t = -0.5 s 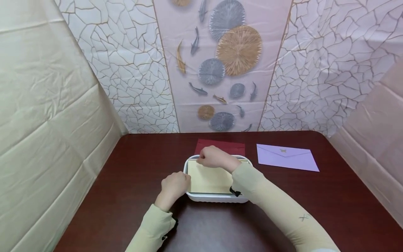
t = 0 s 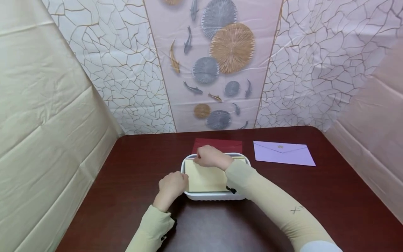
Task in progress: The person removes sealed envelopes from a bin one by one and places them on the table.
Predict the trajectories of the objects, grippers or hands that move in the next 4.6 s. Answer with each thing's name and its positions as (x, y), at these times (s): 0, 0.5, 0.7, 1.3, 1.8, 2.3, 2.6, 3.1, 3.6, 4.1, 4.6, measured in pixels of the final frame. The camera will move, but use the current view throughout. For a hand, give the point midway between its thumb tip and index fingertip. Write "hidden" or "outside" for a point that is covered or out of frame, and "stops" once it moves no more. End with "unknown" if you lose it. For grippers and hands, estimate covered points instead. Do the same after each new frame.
right hand: (202, 161) (221, 159) (225, 159) (220, 161) (200, 164) (203, 160) (212, 159) (225, 157) (227, 158) stops

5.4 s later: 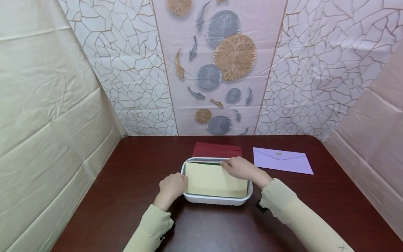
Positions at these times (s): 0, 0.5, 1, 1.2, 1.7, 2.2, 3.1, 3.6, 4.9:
cream envelope: (216, 181) (216, 180) (216, 180) (216, 180) (215, 180) (216, 179) (219, 172) (227, 164) (282, 180)
right hand: (226, 168) (231, 166) (233, 170) (234, 173) (233, 177) (235, 174) (239, 167) (247, 163) (304, 172)

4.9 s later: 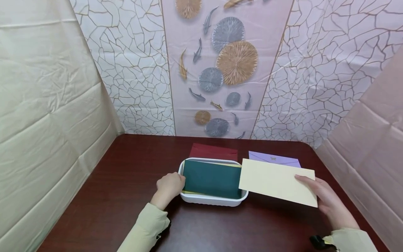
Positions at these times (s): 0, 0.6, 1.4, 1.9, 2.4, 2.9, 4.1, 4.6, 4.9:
cream envelope: (278, 182) (291, 186) (283, 188) (280, 189) (277, 187) (275, 189) stops
right hand: (298, 176) (312, 182) (303, 186) (299, 188) (300, 189) (300, 191) (301, 191) stops

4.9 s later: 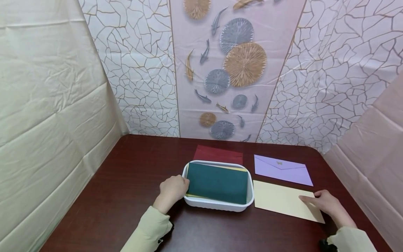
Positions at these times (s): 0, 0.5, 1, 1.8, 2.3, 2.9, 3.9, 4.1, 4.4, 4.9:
cream envelope: (286, 201) (300, 203) stops
right hand: (311, 196) (316, 193) (307, 173) (253, 143) (237, 159) (229, 172) stops

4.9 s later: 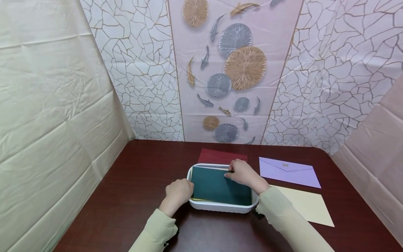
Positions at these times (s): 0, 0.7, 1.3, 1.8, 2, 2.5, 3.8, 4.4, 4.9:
dark green envelope: (222, 185) (222, 186) (222, 185) (222, 185) (222, 185) (223, 186) (223, 184) (224, 178) (227, 173)
right hand: (232, 173) (231, 172) (236, 176) (239, 178) (240, 178) (240, 182) (241, 183) (243, 180) (245, 174)

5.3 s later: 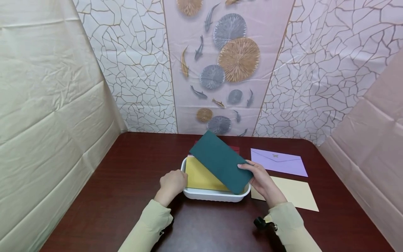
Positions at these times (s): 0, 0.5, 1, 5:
dark green envelope: (222, 162) (224, 162) (230, 179) (294, 235)
right hand: (242, 162) (244, 160) (250, 171) (310, 219)

